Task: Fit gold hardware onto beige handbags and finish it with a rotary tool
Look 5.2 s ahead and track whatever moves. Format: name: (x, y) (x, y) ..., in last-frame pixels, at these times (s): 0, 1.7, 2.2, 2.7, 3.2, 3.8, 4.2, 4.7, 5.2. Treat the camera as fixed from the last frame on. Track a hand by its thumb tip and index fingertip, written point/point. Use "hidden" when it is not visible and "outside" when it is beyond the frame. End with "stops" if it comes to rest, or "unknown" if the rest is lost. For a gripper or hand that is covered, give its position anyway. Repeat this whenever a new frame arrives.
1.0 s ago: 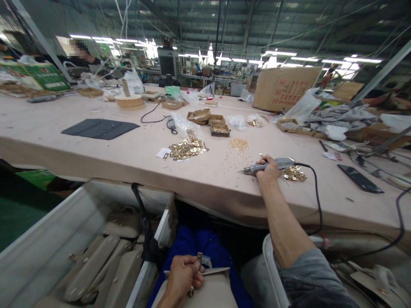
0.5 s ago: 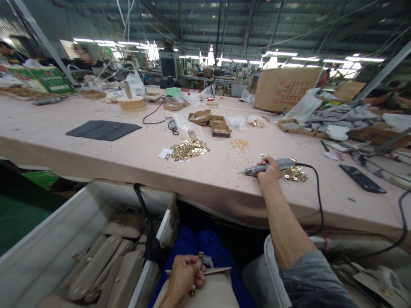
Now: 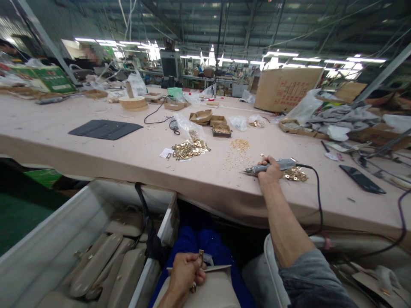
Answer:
grey corded rotary tool: (271, 167) (220, 238) (213, 244) (244, 229) (287, 173) (272, 170) stops
beige handbag with gold clasp: (208, 288) outside outside (208, 294) (209, 289) stops
left hand: (207, 255)/(205, 267) (201, 266)/(205, 269) (200, 270)/(204, 273) (206, 263)/(206, 269) (208, 257)/(205, 265) (207, 256)/(205, 264) (206, 256)/(205, 263) stops
right hand: (267, 155)/(272, 160) (203, 231)/(208, 231) (193, 245)/(200, 240) (221, 236)/(225, 229) (284, 161)/(292, 167) (269, 160)/(277, 168) (269, 161)/(276, 167) unknown

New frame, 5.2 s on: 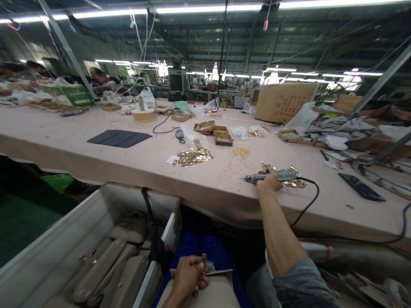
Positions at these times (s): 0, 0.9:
grey corded rotary tool: (272, 177) (240, 234)
beige handbag with gold clasp: (211, 290) outside
right hand: (270, 168)/(276, 174) (229, 223)/(234, 225)

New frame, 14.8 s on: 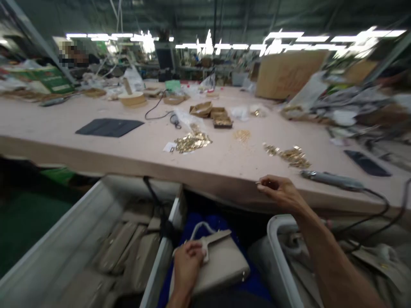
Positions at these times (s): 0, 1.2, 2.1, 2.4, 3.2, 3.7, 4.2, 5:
beige handbag with loop handle: (215, 263) (209, 276) (211, 274) (214, 275) (213, 275) (212, 277) (213, 276) (215, 274)
gold clasp piece: (259, 183) (205, 259) (207, 253) (210, 250) (210, 250) (211, 249) (211, 248) (213, 245)
left hand: (209, 254)/(204, 250) (207, 252)/(203, 250) (208, 252)/(211, 259) (212, 247)/(215, 246) (211, 245)/(215, 254) (210, 253)/(213, 246) (209, 251)/(210, 246) (219, 248)/(214, 248)
right hand: (256, 188)/(256, 188) (201, 253)/(204, 254) (207, 241)/(212, 253) (210, 243)/(210, 251) (209, 241)/(215, 253) (210, 241)/(213, 249) stops

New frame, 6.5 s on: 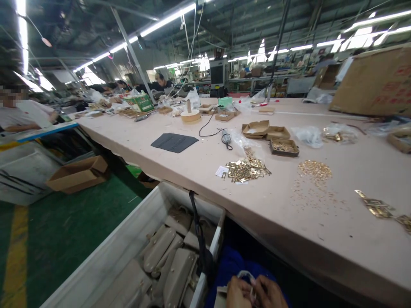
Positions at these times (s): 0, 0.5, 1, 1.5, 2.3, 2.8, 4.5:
beige handbag with loop handle: (243, 298) (237, 298) (235, 282) (239, 299) outside outside outside
gold clasp piece: (252, 295) (244, 295) hidden hidden hidden hidden hidden
gold rectangular backing plate: (225, 175) (225, 175) (224, 173) (242, 245) (257, 293) (253, 296) (256, 300)
left hand: (256, 302)/(249, 292) (247, 285)/(246, 298) (246, 271)/(245, 267) (247, 292)/(246, 291) (253, 298)/(255, 297) (254, 302)/(257, 300) outside
right hand: (250, 281)/(258, 298) (226, 182)/(227, 181) (224, 177)/(223, 173) (243, 243)/(241, 242) (257, 291)/(254, 290) (257, 295)/(252, 295) (256, 293)/(252, 292)

